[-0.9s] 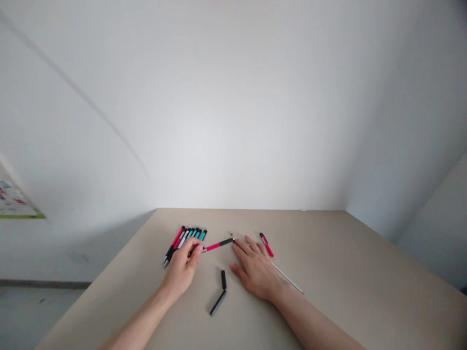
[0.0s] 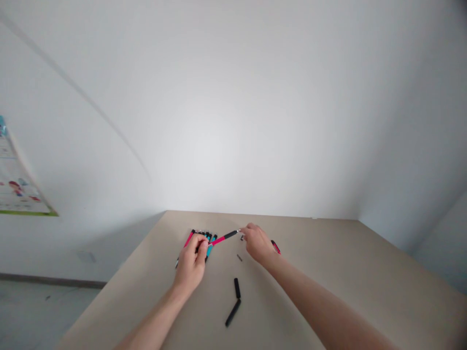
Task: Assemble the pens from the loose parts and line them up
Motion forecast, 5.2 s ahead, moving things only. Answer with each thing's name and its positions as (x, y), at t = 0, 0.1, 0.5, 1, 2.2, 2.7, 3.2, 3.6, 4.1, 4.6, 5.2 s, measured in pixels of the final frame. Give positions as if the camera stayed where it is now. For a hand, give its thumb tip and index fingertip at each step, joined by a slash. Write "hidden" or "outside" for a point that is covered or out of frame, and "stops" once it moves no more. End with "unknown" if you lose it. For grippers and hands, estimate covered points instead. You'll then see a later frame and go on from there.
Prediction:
pink pen with black grip: (218, 240) (217, 239) (221, 241) (225, 254) (233, 263) (233, 264) (233, 263) (235, 265) (237, 266) stops
silver cone pen tip: (242, 238) hidden hidden hidden (258, 265) (258, 266) (257, 265) (259, 268) (262, 267) stops
left hand: (207, 241)/(208, 246) (205, 241)/(207, 245) (208, 242)/(209, 248) (214, 252)/(213, 258) (219, 258)/(219, 265) (219, 257)/(220, 265) (220, 257)/(220, 265) (221, 259)/(221, 267) (224, 263)/(224, 262) (226, 263)/(222, 273) (225, 257)/(221, 273)
right hand: (247, 238)/(241, 235) (239, 237)/(239, 235) (249, 254)/(245, 259) (273, 250)/(268, 249) (260, 265)/(256, 263) (259, 267)/(252, 268) (258, 266)/(254, 267) (260, 262)/(263, 281) (262, 259)/(268, 280) (263, 258)/(273, 280) (263, 258)/(273, 279)

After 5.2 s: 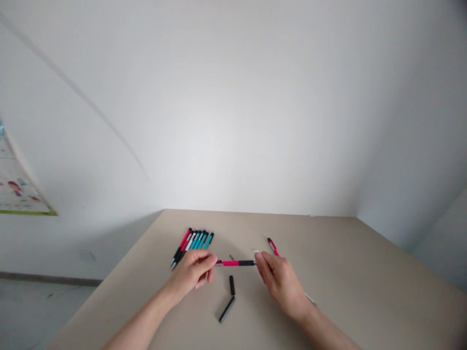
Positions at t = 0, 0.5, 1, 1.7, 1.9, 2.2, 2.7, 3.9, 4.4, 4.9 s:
pink pen with black grip: (231, 262) (232, 261) (231, 262) (228, 257) (217, 264) (218, 262) (193, 252) hidden (176, 245) (176, 245)
silver cone pen tip: (256, 262) (256, 262) (256, 262) (250, 267) (231, 287) (235, 285) (200, 277) hidden hidden hidden
left hand: (218, 255)/(214, 271) (218, 259)/(220, 262) (217, 255)/(217, 264) (213, 251)/(211, 248) (210, 245)/(209, 239) (209, 246)/(202, 237) (192, 233)/(183, 227) unknown
right hand: (256, 255)/(265, 276) (256, 255)/(267, 275) (258, 257)/(267, 276) (250, 264)/(258, 283) (235, 285)/(245, 301) (233, 292)/(239, 294) (244, 271)/(255, 289) (268, 246)/(274, 264) (267, 245)/(274, 264) (292, 266)/(291, 266)

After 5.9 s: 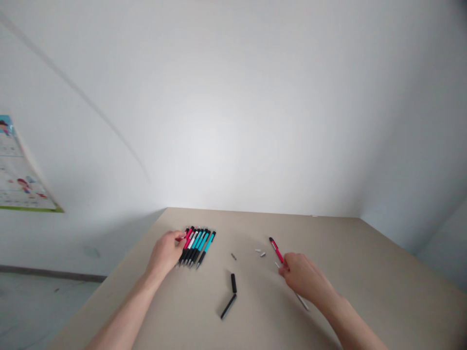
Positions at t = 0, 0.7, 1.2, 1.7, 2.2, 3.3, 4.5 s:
pink pen barrel with black clip: (277, 250) (277, 250) (277, 250) (277, 250) (273, 248) (224, 251) (229, 265)
thin white ink refill: (294, 289) (292, 286) (291, 283) (286, 263) (281, 247) (260, 248) (254, 267)
left hand: (183, 239)/(187, 238) (213, 236)/(218, 231) (211, 235)/(215, 232) (213, 230)/(217, 225) (220, 250)/(232, 243) (227, 252)/(231, 258) (237, 266)/(236, 274)
right hand: (285, 269)/(285, 272) (286, 268)/(283, 270) (285, 269)/(283, 270) (291, 254)/(283, 254) (280, 252)/(282, 259) (259, 250)/(258, 254) (243, 268)/(244, 271)

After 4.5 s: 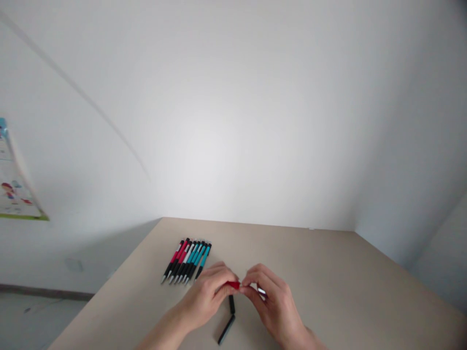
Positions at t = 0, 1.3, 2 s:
thin white ink refill: (259, 291) (249, 286) (240, 270)
left hand: (236, 285)/(236, 293) (233, 281)/(237, 288) (224, 267)/(226, 276)
right hand: (244, 287)/(244, 291) (245, 288)/(240, 289) (256, 277)/(256, 282)

